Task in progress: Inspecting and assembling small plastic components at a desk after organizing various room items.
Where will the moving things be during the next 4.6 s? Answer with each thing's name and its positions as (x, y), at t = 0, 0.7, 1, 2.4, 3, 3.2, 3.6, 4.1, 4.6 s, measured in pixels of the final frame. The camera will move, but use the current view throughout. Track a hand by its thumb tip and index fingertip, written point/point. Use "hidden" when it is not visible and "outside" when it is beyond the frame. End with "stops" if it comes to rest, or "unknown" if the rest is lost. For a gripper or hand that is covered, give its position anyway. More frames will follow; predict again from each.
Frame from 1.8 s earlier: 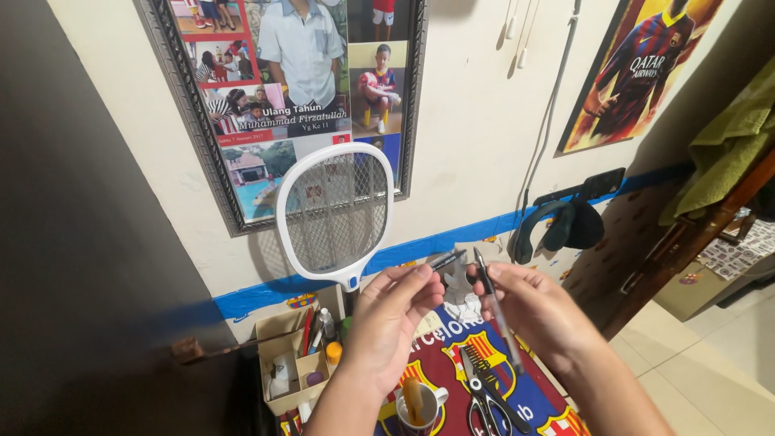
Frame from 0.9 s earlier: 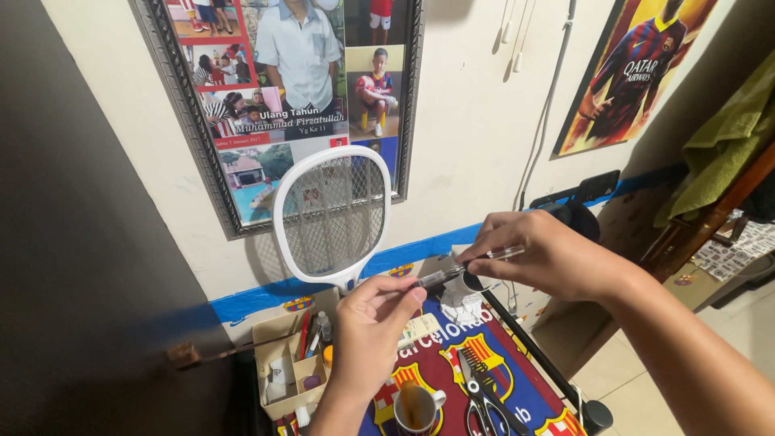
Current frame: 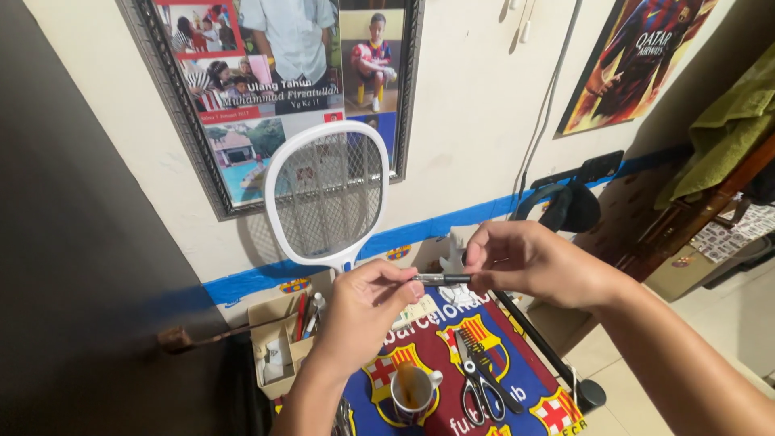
clear pen with black grip: (464, 279) (447, 328) (423, 376) (410, 386) stops
clear pen cap: (427, 280) (421, 346) (416, 396) (408, 406) stops
metal nail clipper: hidden hidden hidden (399, 356) (399, 356) (399, 351) (397, 350) (400, 348) (405, 314)
left hand: (418, 287)/(418, 280) (408, 358)/(407, 345) (397, 375)/(388, 365) (395, 355)/(391, 351) (387, 349)/(391, 344) (389, 345)/(395, 342) (387, 346)/(387, 340) (391, 350)/(391, 340) (400, 305)/(398, 299)
right hand: (477, 283)/(472, 267) (487, 305)/(479, 297) (435, 349)/(432, 337) (441, 346)/(440, 343) (410, 342)/(408, 332) (410, 340)/(409, 333) (408, 337)/(405, 335) (406, 340)/(409, 332) (419, 310)/(418, 307)

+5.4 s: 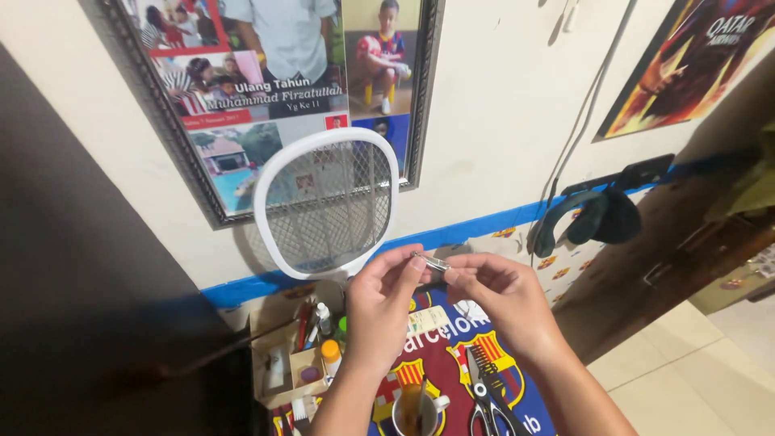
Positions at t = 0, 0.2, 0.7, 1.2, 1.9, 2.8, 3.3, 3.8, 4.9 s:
metal nail clipper: (434, 263) (426, 266) (417, 273) (419, 280) (442, 272) (423, 288) (435, 282) (429, 298) (433, 269)
left hand: (420, 262)/(424, 250) (415, 271)/(421, 257) (397, 280)/(404, 267) (400, 283)/(405, 269) (398, 276)/(404, 262) (409, 290)/(418, 278) (414, 291)/(418, 278) (411, 292)/(419, 281) (390, 278)/(394, 270)
right hand: (454, 277)/(446, 267) (442, 283)/(434, 270) (421, 298)/(415, 287) (419, 304)/(419, 295) (463, 282)/(461, 278) (433, 315)/(425, 305) (433, 308)/(426, 298) (439, 339)/(425, 324) (462, 292)/(456, 283)

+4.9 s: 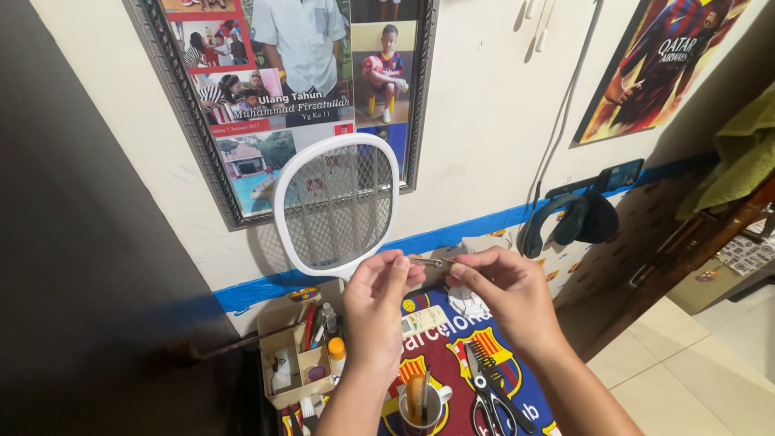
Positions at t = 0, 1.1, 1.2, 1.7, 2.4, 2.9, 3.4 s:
metal nail clipper: (434, 262) (431, 280) (431, 286) (435, 299) (464, 359) (453, 407) hidden
left hand: (401, 261)/(404, 255) (422, 282)/(420, 271) (426, 289)/(425, 276) (428, 305)/(433, 293) (405, 371)/(401, 354) outside/(396, 408) outside/(400, 416)
right hand: (463, 271)/(458, 264) (444, 295)/(448, 281) (442, 297)/(446, 286) (443, 308)/(451, 303) (480, 367)/(468, 362) (467, 411)/(461, 403) outside/(420, 434)

